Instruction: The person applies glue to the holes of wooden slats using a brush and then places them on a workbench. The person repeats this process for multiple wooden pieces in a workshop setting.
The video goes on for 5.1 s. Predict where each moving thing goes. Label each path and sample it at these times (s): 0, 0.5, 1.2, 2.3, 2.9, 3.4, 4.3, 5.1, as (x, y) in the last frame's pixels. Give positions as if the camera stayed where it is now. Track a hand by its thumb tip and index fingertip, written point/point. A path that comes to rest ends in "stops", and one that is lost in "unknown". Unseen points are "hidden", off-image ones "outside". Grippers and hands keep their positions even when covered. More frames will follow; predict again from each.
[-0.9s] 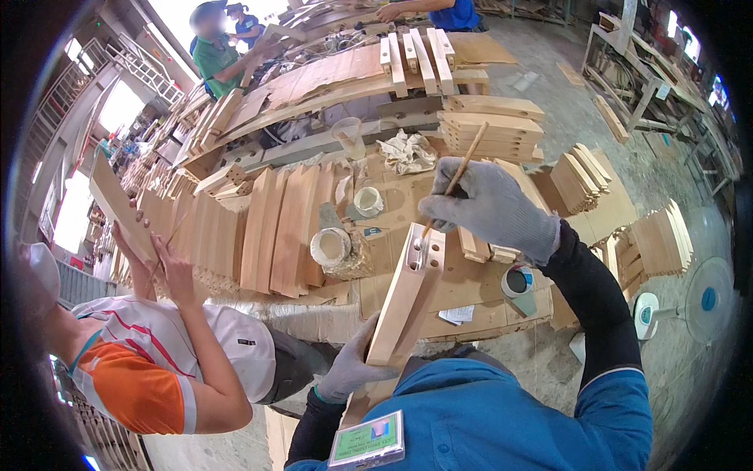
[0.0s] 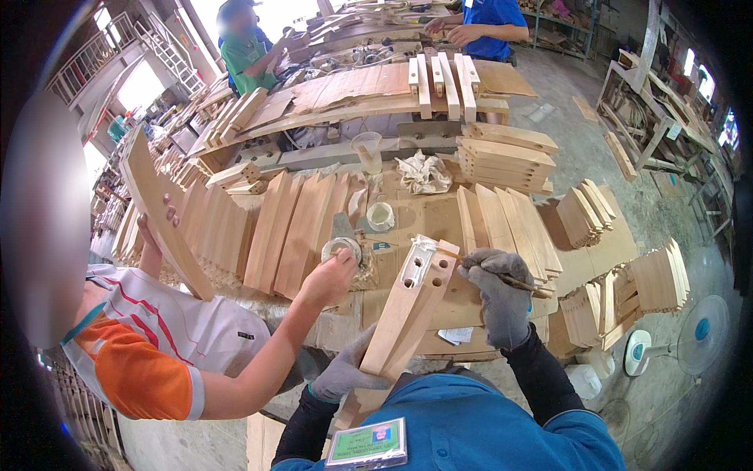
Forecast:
pair of wooden slats with drilled holes: (398, 324) (400, 331) (376, 371) (346, 374) (329, 334) (376, 324) (400, 334) (405, 334)
thin wooden glue brush: (500, 276) (506, 248) (373, 238) (375, 255) (406, 258) (470, 261) (501, 237) (501, 222)
left hand: (390, 387)/(388, 325) (392, 390)/(388, 331) (372, 415)/(371, 375) (347, 418)/(340, 379) (342, 383)/(323, 337) (373, 389)/(359, 332) (393, 395)/(381, 335) (396, 398)/(383, 339)
right hand: (476, 272)/(488, 269) (495, 246)/(498, 244) (365, 244)/(367, 241) (371, 253)/(370, 252) (410, 244)/(408, 250) (470, 261)/(479, 259) (474, 250)/(485, 255) (477, 241)/(487, 244)

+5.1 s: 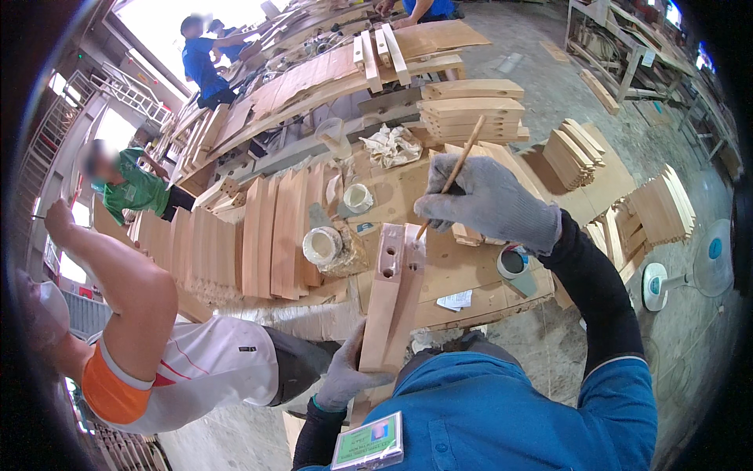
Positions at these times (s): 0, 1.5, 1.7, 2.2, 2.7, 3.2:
pair of wooden slats with drilled holes: (388, 312) (383, 185) (379, 137) (443, 70) (426, 44) (435, 51)
thin wooden glue brush: (452, 177) (491, 223) (471, 253) (486, 184) (493, 130) (496, 91)
left hand: (394, 378)/(373, 321) (410, 259)/(374, 213) (411, 191)/(384, 164) (431, 189)/(395, 165) (417, 230)/(394, 212) (431, 246)/(410, 232)
right hand: (427, 202)/(443, 203) (475, 217)/(463, 195) (451, 284)/(450, 223) (443, 108)/(447, 91) (423, 66)/(425, 71) (479, 94)/(483, 92)

